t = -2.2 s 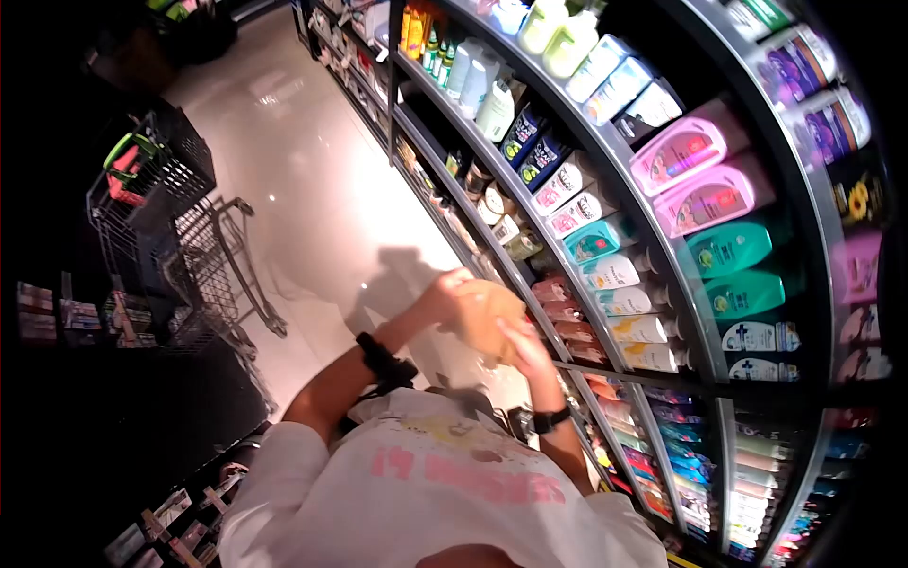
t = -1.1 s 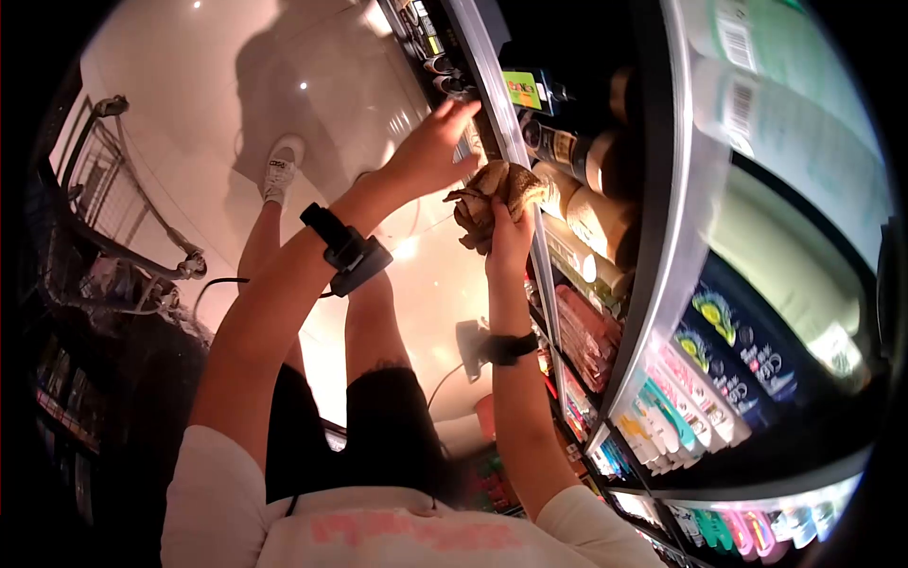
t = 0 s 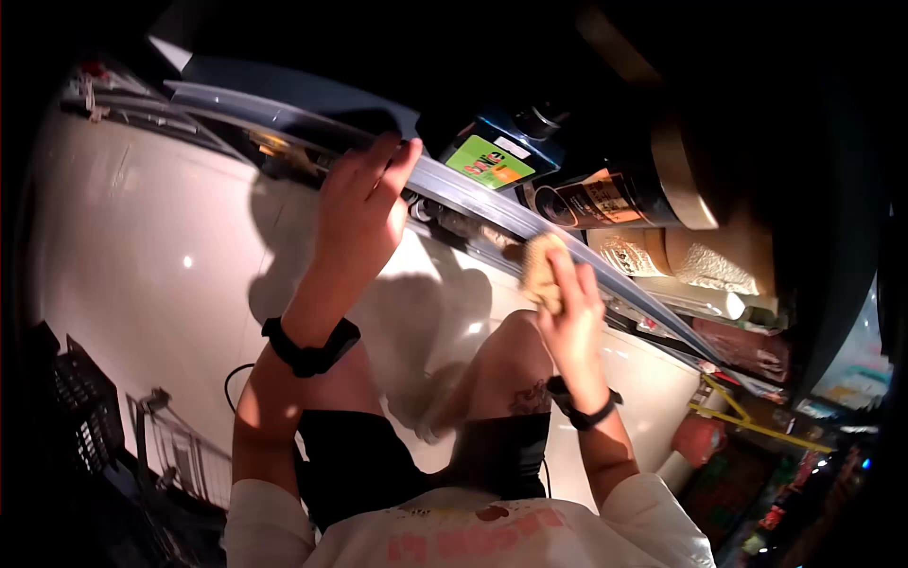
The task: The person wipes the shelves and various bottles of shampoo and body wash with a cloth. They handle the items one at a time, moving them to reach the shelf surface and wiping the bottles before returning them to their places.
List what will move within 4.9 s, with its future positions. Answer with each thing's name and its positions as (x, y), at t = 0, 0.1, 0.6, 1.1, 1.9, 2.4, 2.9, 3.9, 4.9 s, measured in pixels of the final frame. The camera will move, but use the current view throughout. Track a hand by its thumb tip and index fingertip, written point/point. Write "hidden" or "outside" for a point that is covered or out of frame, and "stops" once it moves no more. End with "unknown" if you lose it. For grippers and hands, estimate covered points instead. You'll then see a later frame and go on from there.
tan cleaning cloth: (542, 270) (580, 292) (435, 217) (210, 133) (532, 259) (663, 331) (694, 353) (687, 350) (706, 368)
left hand: (386, 181)/(414, 139) (387, 182)/(413, 137) (358, 203)/(365, 147) (213, 179)/(185, 141) (430, 254)/(458, 210) (575, 294)/(608, 267) (573, 296)/(613, 271) (572, 314)/(611, 280) (559, 286)/(593, 272)
right hand: (547, 296)/(553, 244) (582, 311)/(596, 268) (433, 248)/(456, 187) (223, 161)/(234, 144) (533, 290)/(553, 241) (657, 344)/(675, 321) (685, 359)/(706, 349) (680, 357)/(702, 344) (700, 373)/(716, 359)

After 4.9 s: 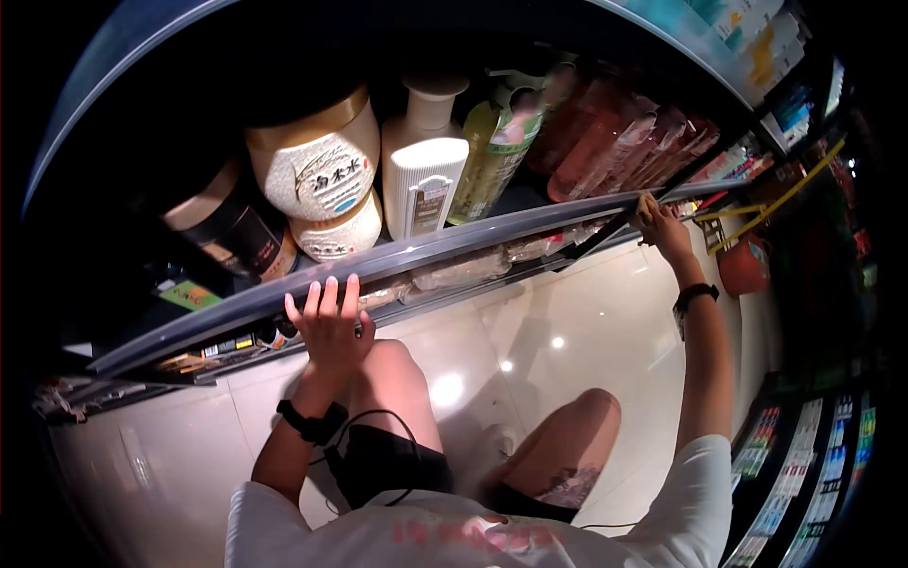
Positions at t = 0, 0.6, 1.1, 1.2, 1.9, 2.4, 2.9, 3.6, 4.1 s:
tan cleaning cloth: (645, 216) (574, 223) (577, 230) (576, 231) (520, 258) (515, 248) (465, 318) (443, 324) (449, 314)
yellow-green pump bottle: (497, 149) (497, 149) (497, 149) (497, 149) (497, 149) (497, 149) (497, 149) (497, 149) (595, 170)
left hand: (360, 309)/(353, 277) (673, 541)/(723, 505) unknown
right hand: (646, 226)/(646, 199) (578, 229)/(580, 201) (580, 238)/(578, 205) (578, 243)/(579, 208) (526, 271)/(526, 231) (526, 263)/(521, 225) (461, 322)/(441, 276) (476, 175)/(497, 137) (562, 201)/(573, 139)

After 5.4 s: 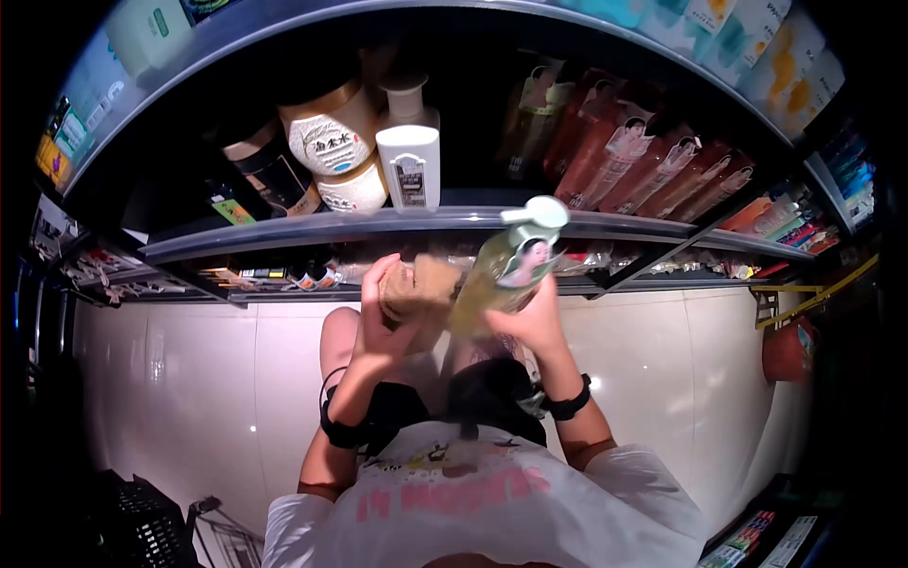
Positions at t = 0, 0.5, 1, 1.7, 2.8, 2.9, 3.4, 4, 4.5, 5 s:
tan cleaning cloth: (421, 291) (481, 229) (497, 206) (488, 213) (450, 246) (450, 251) (442, 267) (452, 264) (476, 228) (424, 235)
yellow-green pump bottle: (504, 273) (539, 140) (531, 138) (488, 136) (473, 146) stops
yellow-green pump bottle: (533, 121) (533, 121) (533, 121) (533, 121) (532, 113) (531, 117) (536, 136) (536, 147) (534, 154) (532, 159)
left hand: (420, 310)/(390, 250) (470, 246)/(470, 177) (497, 204)/(482, 147) (483, 224)/(455, 154) (447, 254)/(438, 205) (444, 261)/(440, 212) (434, 274)/(429, 225) (444, 270)/(446, 221) (472, 232)/(474, 180) (425, 241)/(417, 192)
right hand: (481, 309)/(507, 244) (506, 156)/(553, 121) (496, 162)/(546, 145) (454, 166)/(507, 144) (533, 100)/(544, 109) (525, 84)/(537, 76) (523, 69)/(530, 53) (560, 97)/(573, 96) (563, 95)/(578, 100) (566, 93)/(573, 77)

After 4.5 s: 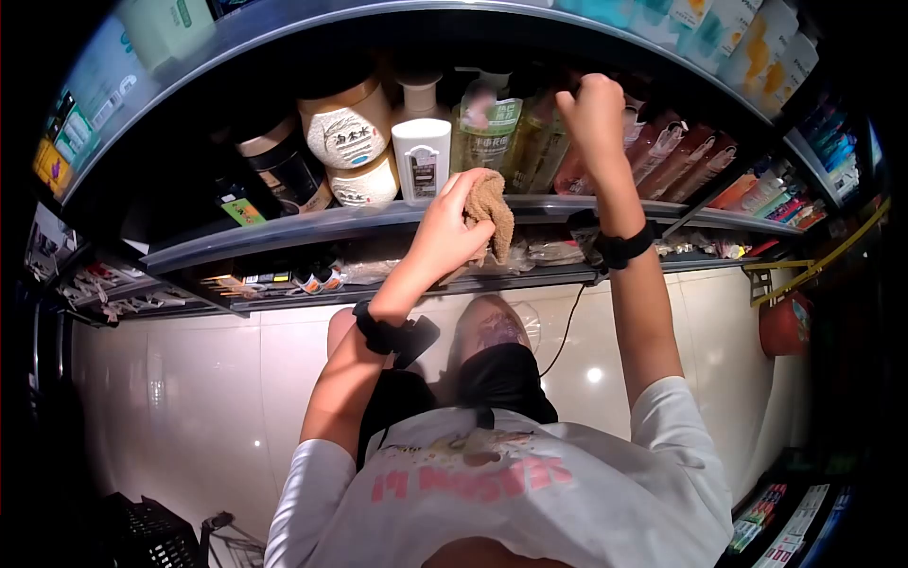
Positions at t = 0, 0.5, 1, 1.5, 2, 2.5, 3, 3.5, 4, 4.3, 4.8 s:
tan cleaning cloth: (490, 213) (441, 221) (427, 220) (369, 231) (343, 206) (338, 244) (348, 245) (360, 248) (329, 222) (335, 220) (280, 246)
cream jar with gold lid: (345, 126) (345, 126) (345, 126) (345, 126) (342, 124) (324, 136) (355, 123) stops
left hand: (486, 217)/(485, 168) (442, 227)/(433, 181) (427, 224)/(405, 175) (368, 232)/(339, 185) (343, 211)/(309, 150) (330, 239)/(311, 195) (337, 233)/(331, 181) (351, 236)/(337, 182) (318, 222)/(305, 145) (326, 217)/(307, 143) (269, 247)/(250, 192)
right hand: (562, 88)/(575, 93) (565, 86)/(570, 72) (540, 126)/(538, 90) (410, 202)/(392, 163) (333, 104)/(351, 94) (337, 136)/(326, 117) (372, 228)/(387, 174) (379, 223)/(386, 169) (382, 156)/(390, 95) (371, 166)/(382, 109) (346, 234)/(328, 186)

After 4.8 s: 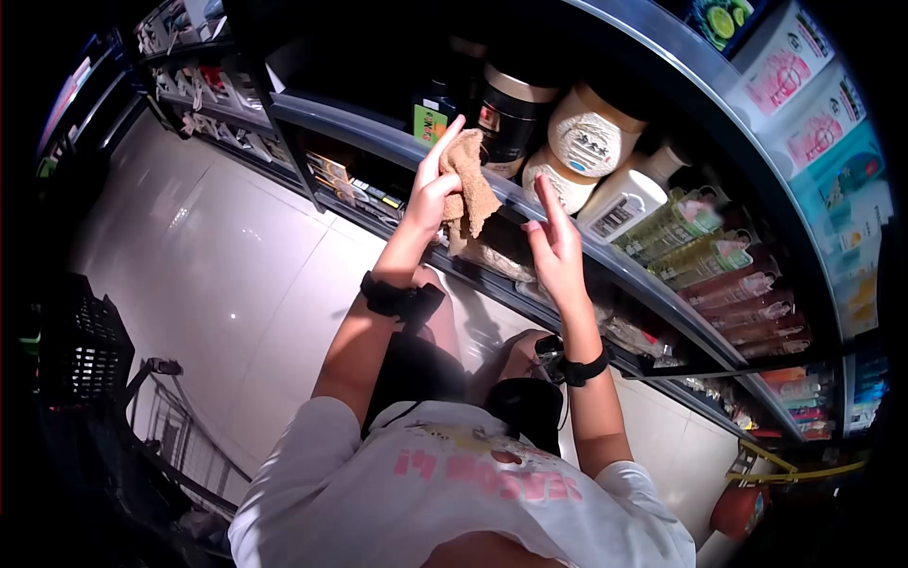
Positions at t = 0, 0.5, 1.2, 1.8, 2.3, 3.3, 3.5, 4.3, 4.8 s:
tan cleaning cloth: (467, 185) (464, 183) (400, 161) (409, 165) (514, 93) (471, 153) (494, 106) (551, 221) (595, 262)
left hand: (460, 179)/(467, 117) (455, 174)/(473, 115) (390, 142)/(408, 106) (400, 150)/(411, 108) (500, 112)/(494, 46) (488, 52)/(505, 64) (489, 55)/(505, 67) (618, 99)/(596, 103) (609, 108)/(607, 98)
right hand: (531, 218)/(546, 169) (481, 186)/(529, 142) (500, 219)/(518, 173) (501, 221)/(510, 180) (526, 136)/(535, 72) (492, 182)/(481, 140) (504, 138)/(492, 85) (558, 249)/(560, 217) (595, 292)/(605, 260)

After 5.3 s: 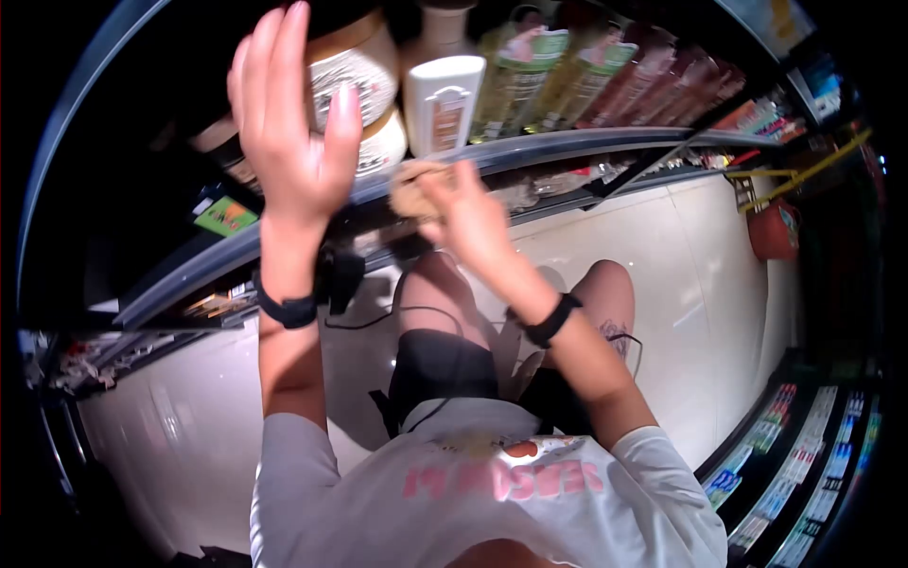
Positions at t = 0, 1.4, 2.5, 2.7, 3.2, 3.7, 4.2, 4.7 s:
tan cleaning cloth: (418, 192) (695, 110) (714, 144) (715, 143) (712, 142) (700, 142) (705, 146) (706, 152)
left hand: (348, 68)/(316, 8) (507, 186)/(506, 149) (688, 171)/(700, 143) (702, 172)/(709, 146) (704, 164)/(712, 140) (700, 171)/(710, 138) (702, 157)/(704, 137) (706, 162)/(704, 144)
right hand: (428, 228)/(428, 181) (687, 130)/(702, 102) (717, 159)/(718, 139) (720, 159)/(720, 139) (712, 156)/(716, 136) (707, 155)/(705, 138) (732, 142)/(735, 127) (727, 112)/(739, 97)

